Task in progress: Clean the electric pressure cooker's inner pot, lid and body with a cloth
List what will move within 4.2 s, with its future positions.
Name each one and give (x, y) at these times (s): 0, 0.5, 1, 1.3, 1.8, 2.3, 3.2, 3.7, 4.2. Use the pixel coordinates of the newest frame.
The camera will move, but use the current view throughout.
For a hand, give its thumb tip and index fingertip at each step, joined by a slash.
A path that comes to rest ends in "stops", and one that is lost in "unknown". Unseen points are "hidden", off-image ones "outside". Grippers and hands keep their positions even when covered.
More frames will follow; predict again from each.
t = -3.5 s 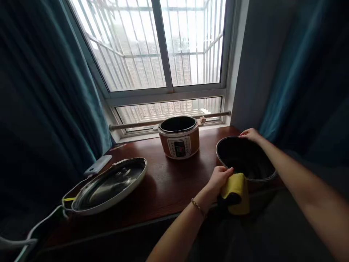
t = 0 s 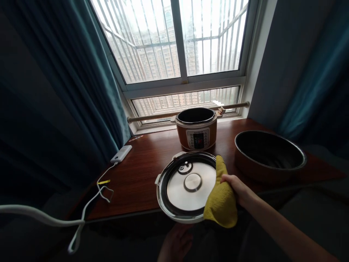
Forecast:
yellow and black cleaning cloth: (221, 200) (230, 190) (230, 182) (229, 177) (227, 175) (220, 178) (192, 148) (211, 173) (187, 192)
round pressure cooker lid: (191, 186) (202, 178) (202, 176) (203, 174) (201, 173) (201, 175) (198, 176) (199, 175) (202, 175)
left hand: (181, 227)/(184, 222) (187, 221)/(190, 219) (194, 222)/(191, 215) (202, 222)/(190, 201) (203, 219)/(194, 199) (202, 221)/(197, 202) (199, 221)/(188, 204) (198, 217)/(186, 198) (199, 223)/(198, 217)
right hand: (220, 181)/(220, 185) (229, 175)/(227, 178) unknown

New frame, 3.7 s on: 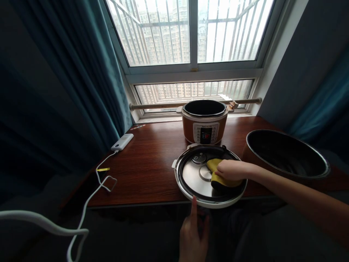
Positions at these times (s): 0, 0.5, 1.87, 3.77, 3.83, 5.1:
yellow and black cleaning cloth: (221, 173) (196, 193) (193, 163) (213, 175) (216, 177) (222, 194)
round pressure cooker lid: (210, 175) (211, 174) (213, 175) (217, 175) (217, 175) (212, 176)
left hand: (204, 218)/(193, 198) (205, 225)/(204, 218) (187, 153)/(189, 150) (206, 187)/(210, 187) (207, 187)/(211, 187) (233, 211)/(224, 199)
right hand: (213, 171)/(223, 173) (200, 216)/(195, 199) (235, 201)/(229, 197) (237, 201)/(231, 200) (237, 201)/(231, 199) (244, 204)/(244, 195)

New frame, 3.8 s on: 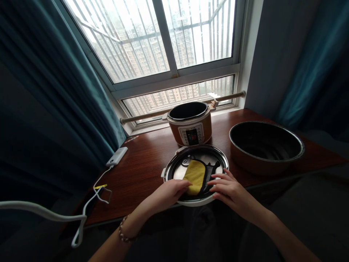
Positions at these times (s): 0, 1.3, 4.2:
yellow and black cleaning cloth: (197, 177) (204, 191) hidden
round pressure cooker lid: (196, 175) (196, 175) (173, 190)
left hand: (188, 188)/(194, 187) (214, 206)/(207, 196) unknown
right hand: (214, 196)/(210, 195) (224, 198)/(228, 189) (200, 178)/(199, 180)

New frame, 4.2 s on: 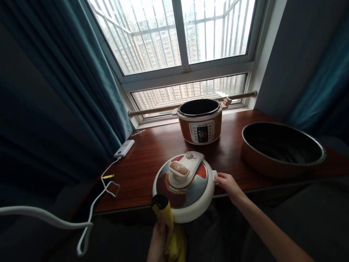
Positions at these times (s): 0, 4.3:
round pressure cooker lid: (184, 185) (188, 178)

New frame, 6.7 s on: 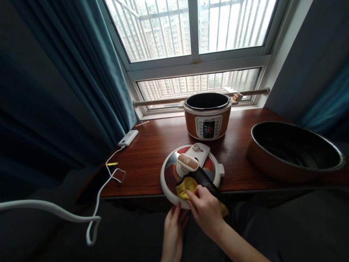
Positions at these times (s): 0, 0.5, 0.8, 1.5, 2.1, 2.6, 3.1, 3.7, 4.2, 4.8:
yellow and black cleaning cloth: (197, 189) (225, 184) (206, 169) (214, 164) (197, 169) (191, 174) (184, 176) (188, 185) (227, 180) (218, 181)
right hand: (191, 198)/(187, 190) (218, 163)/(216, 164) (194, 152)/(191, 151) (208, 147)/(208, 149) (174, 166)/(174, 163) (165, 184)/(163, 181) (160, 186)/(159, 186) (165, 196)/(162, 195) (224, 170)/(218, 163) (217, 183)/(210, 174)

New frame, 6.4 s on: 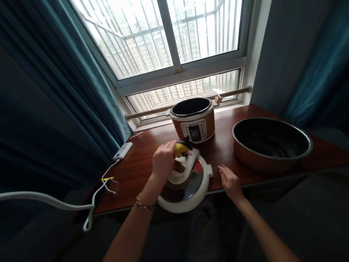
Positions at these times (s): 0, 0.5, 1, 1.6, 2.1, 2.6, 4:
yellow and black cleaning cloth: (181, 149) (176, 148) (147, 180) (181, 176) (202, 176) (142, 181) (177, 162)
left hand: (175, 152)/(179, 144) (177, 154)/(177, 154) (153, 180)/(153, 182) (181, 184)/(176, 171) (207, 195)/(218, 189) (130, 168)/(136, 169) (177, 154)/(179, 163)

